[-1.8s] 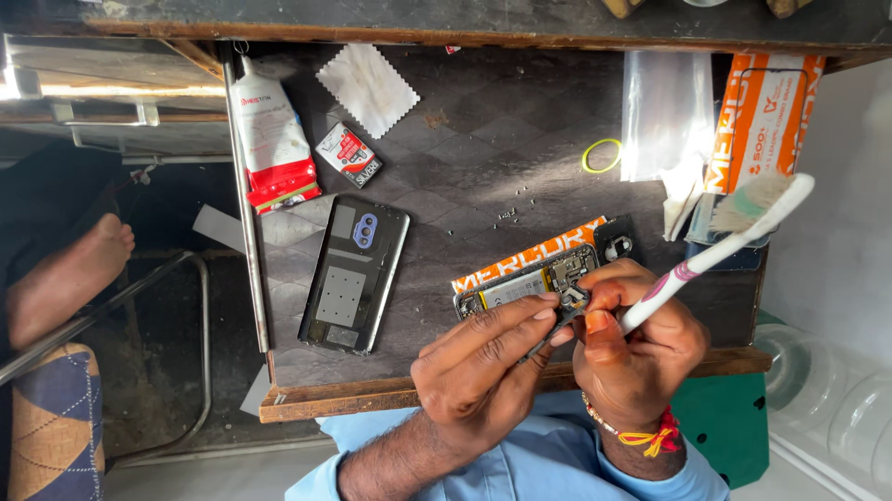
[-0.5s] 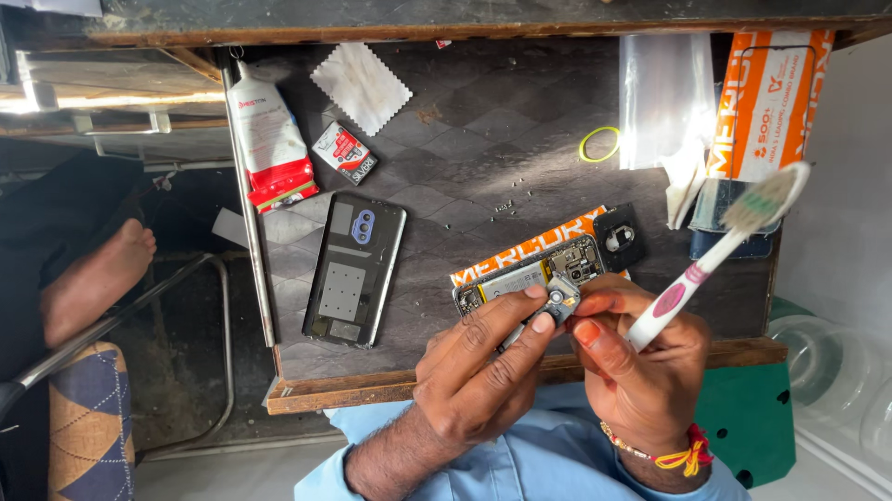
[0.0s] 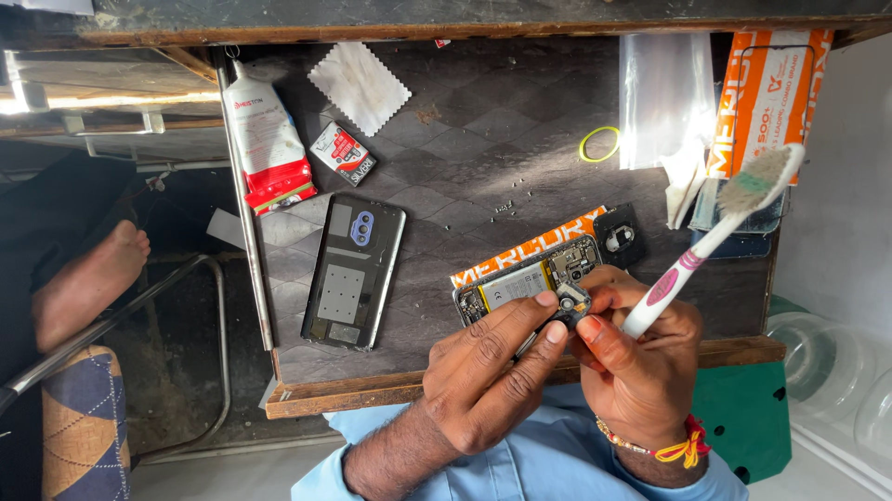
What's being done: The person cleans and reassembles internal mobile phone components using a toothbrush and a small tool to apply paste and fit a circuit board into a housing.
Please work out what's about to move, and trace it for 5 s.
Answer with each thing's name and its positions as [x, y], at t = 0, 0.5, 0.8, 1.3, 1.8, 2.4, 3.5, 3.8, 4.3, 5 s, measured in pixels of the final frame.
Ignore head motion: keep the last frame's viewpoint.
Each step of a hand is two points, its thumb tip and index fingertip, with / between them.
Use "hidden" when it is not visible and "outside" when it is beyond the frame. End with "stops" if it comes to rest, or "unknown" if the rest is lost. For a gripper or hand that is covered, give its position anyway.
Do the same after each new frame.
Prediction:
white and pink toothbrush: [708, 244] [714, 251] [721, 266] [858, 330] [865, 347] [617, 312] [624, 324] [608, 327] [596, 342] [632, 333]
small black speaker module: [564, 309] [568, 309] [569, 303] [513, 291] [534, 270] [524, 272] [534, 294] [537, 272] [556, 263] [539, 255]
opened phone body with battery: [527, 280] [526, 280] [527, 278] [540, 294] stops
left hand: [538, 337]/[558, 322] [556, 335]/[562, 318] [546, 334]/[557, 315] [528, 296]/[524, 272] [488, 275]/[520, 261] [463, 264]/[525, 248] [505, 293]/[536, 272] [506, 284]/[533, 259] [512, 281]/[534, 256] [519, 278]/[536, 257]
right hand: [595, 327]/[592, 306] [594, 325]/[589, 308] [591, 322]/[590, 300] [833, 312]/[802, 307] [887, 332]/[838, 304] [623, 341]/[643, 318] [634, 346]/[649, 328] [623, 348]/[627, 329] [616, 355]/[604, 343] [662, 346]/[655, 336]

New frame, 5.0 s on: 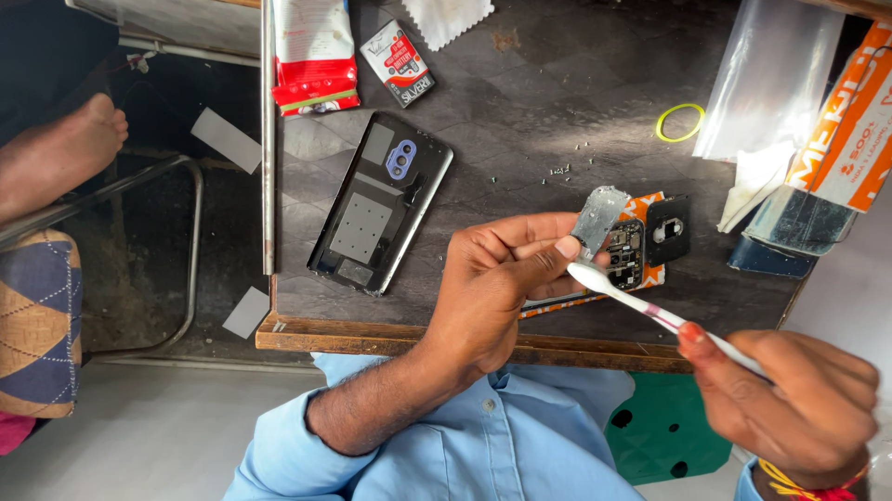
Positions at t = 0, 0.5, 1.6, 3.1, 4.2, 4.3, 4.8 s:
white and pink toothbrush: [669, 320] [628, 357] [666, 327] [669, 309] [680, 238] [673, 242] [598, 244]
small black speaker module: [596, 223] [578, 221] [573, 224] [597, 263] [595, 286] [590, 275] [529, 242]
left hand: [571, 243]/[591, 225] [561, 239]/[572, 220] [576, 259]/[579, 244] [576, 275]/[593, 244] [580, 297]/[602, 294] [554, 279]/[577, 268] [501, 195]/[556, 175]
right hand: [696, 338]/[697, 327] [658, 378]/[660, 373] [675, 342]/[695, 330] [673, 344]/[695, 317] [617, 316]/[645, 273] [611, 319]/[641, 275] [580, 293]/[604, 252]

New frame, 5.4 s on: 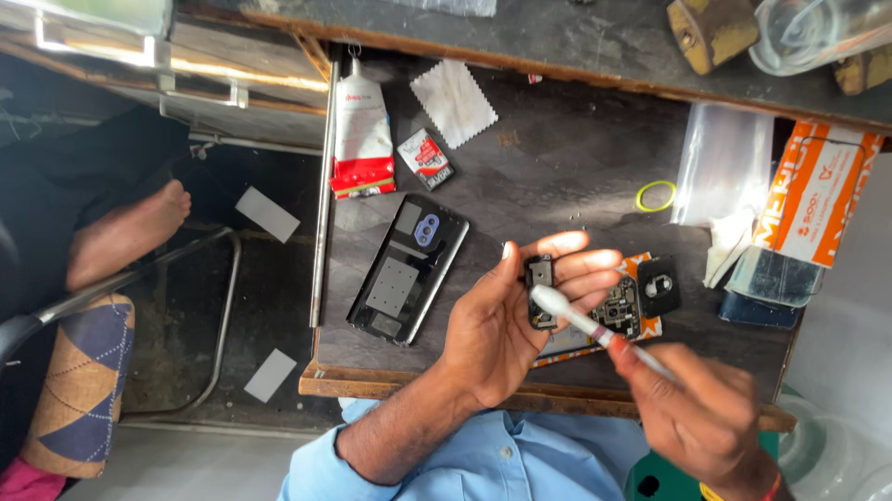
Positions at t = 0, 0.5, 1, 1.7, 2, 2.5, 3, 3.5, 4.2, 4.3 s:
white and pink toothbrush: [601, 333] [615, 317] [575, 357] [527, 365] [591, 354] [597, 334] [576, 337] [573, 338] [563, 340] [571, 330]
small black speaker module: [541, 292] [538, 303] [531, 296] [523, 314] [520, 309] [523, 325] [517, 325] [514, 323] [518, 327] [516, 318]
left hand: [501, 244]/[582, 244] [496, 237]/[589, 256] [499, 239]/[575, 255] [478, 231]/[572, 226] [448, 225]/[596, 221] [464, 225]/[617, 249] [471, 226]/[617, 258] [463, 226]/[609, 256] [455, 237]/[597, 243] [448, 234]/[586, 236]
right hand: [623, 362]/[619, 341] [652, 353]/[640, 328] [625, 392]/[598, 364] [528, 379]/[550, 354] [617, 379]/[614, 359] [628, 354]/[619, 344] [613, 367]/[594, 356] [609, 364]/[591, 350] [593, 372]/[578, 344] [603, 362]/[590, 334]

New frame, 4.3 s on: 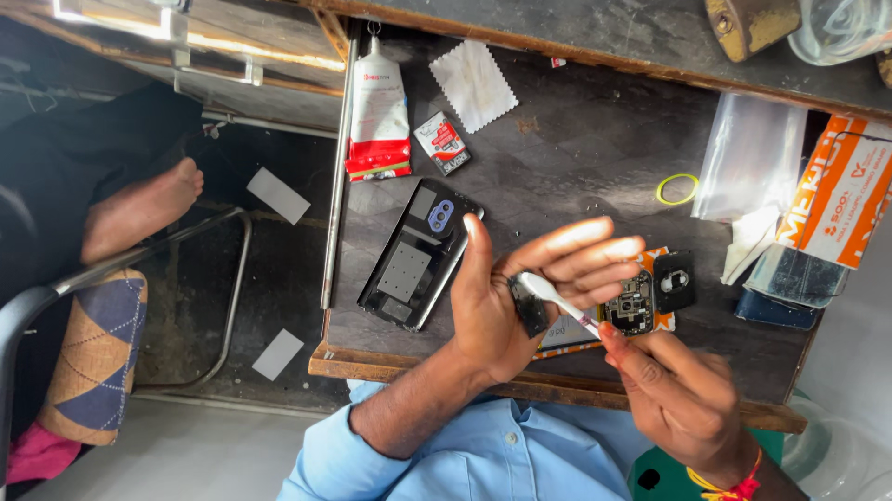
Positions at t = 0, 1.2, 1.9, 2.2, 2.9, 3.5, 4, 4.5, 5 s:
white and pink toothbrush: [585, 320] [607, 331] [572, 312] [694, 281] [646, 300] [601, 324] [671, 331] [748, 326] [664, 271]
small black speaker module: [530, 306] [470, 278] [613, 300] [657, 307] [617, 302] [561, 327] [540, 317] [573, 317] [570, 313]
left hand: [462, 217]/[606, 223] [414, 209]/[503, 232] [455, 246]/[487, 190] [462, 271]/[507, 249] [272, 275]/[325, 292] [549, 337]/[536, 298] [520, 313]/[514, 285] [566, 306]/[560, 275] [567, 300]/[567, 270]
right hand: [617, 353]/[605, 325] [625, 372]/[623, 342] [556, 355]/[572, 324] [656, 327]/[649, 320] [638, 321]/[649, 304] [584, 353]/[590, 336] [635, 351]/[640, 340] [687, 328]/[712, 312] [669, 313]/[696, 230]

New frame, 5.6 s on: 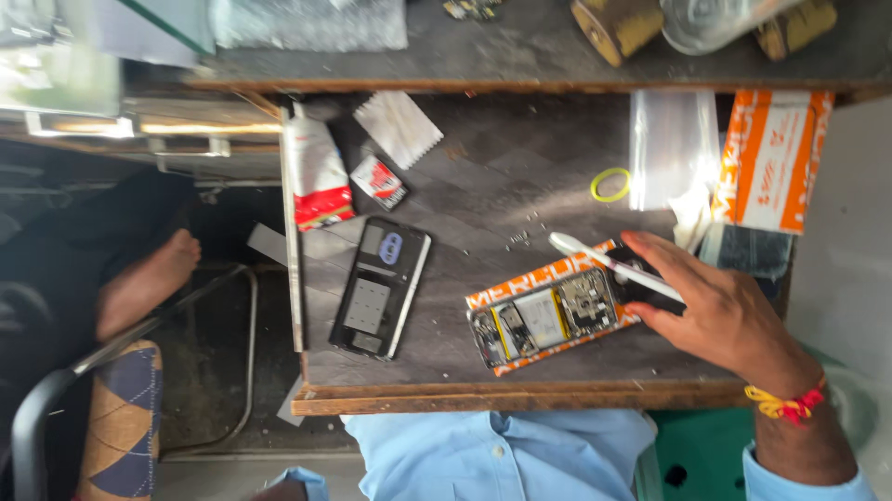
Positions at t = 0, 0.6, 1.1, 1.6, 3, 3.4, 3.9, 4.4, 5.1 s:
white and pink toothbrush: [617, 267] [665, 279] [601, 297] [515, 352] [520, 365] [520, 351] [567, 319] [577, 276] [545, 328]
black motherboard cover with camera cutout: [630, 274] [618, 309] [501, 313] [507, 313] [503, 301] [512, 300] [503, 304] [519, 318] [484, 316]
left hand: [355, 348]/[364, 329] [447, 355]/[453, 338] [435, 284]/[518, 261] [437, 275]/[529, 257] [427, 270]/[515, 258] [433, 267]/[530, 250] [427, 266]/[518, 240] [438, 274]/[512, 238] [375, 271]/[507, 244]
right hand: [633, 313]/[633, 234] [626, 360]/[649, 262] [574, 351]/[584, 302] [551, 390]/[543, 354] [560, 396]/[546, 368] [553, 382]/[544, 350] [582, 369]/[587, 337] [542, 333]/[561, 307] [570, 366]/[561, 332]

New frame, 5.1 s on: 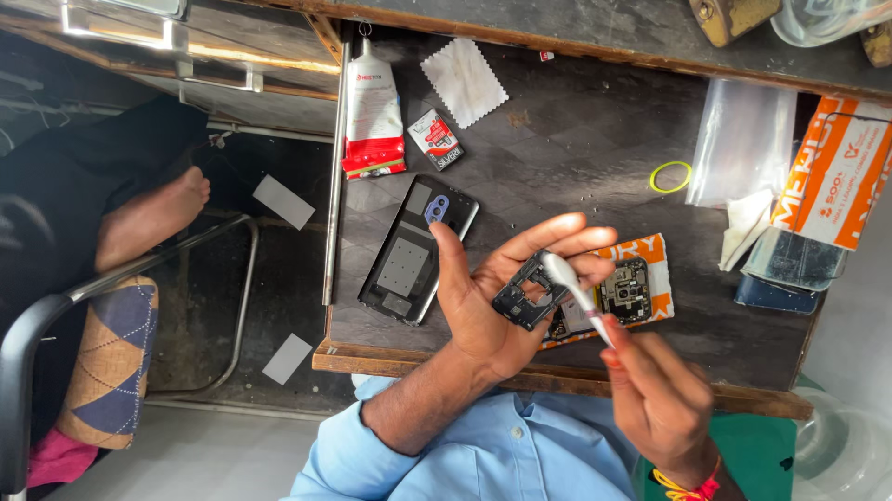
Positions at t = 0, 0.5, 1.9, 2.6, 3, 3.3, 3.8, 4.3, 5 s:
white and pink toothbrush: [591, 312] [563, 331] [593, 334] [597, 322] [604, 312] [605, 313] [773, 306] [710, 301] [655, 296]
left hand: [431, 228]/[578, 219] [440, 222]/[591, 226] [426, 217]/[572, 216] [440, 216]/[581, 222] [458, 217]/[598, 238] [442, 209]/[573, 227] [450, 207]/[576, 223] [442, 204]/[569, 217] [437, 207]/[566, 220]
right hand: [610, 352]/[611, 318] [589, 374]/[577, 344] [622, 372]/[609, 350] [624, 356]/[616, 325] [628, 345]/[622, 319] [628, 349]/[622, 321] [685, 354]/[707, 311] [771, 344]/[783, 287] [674, 346]/[660, 301]

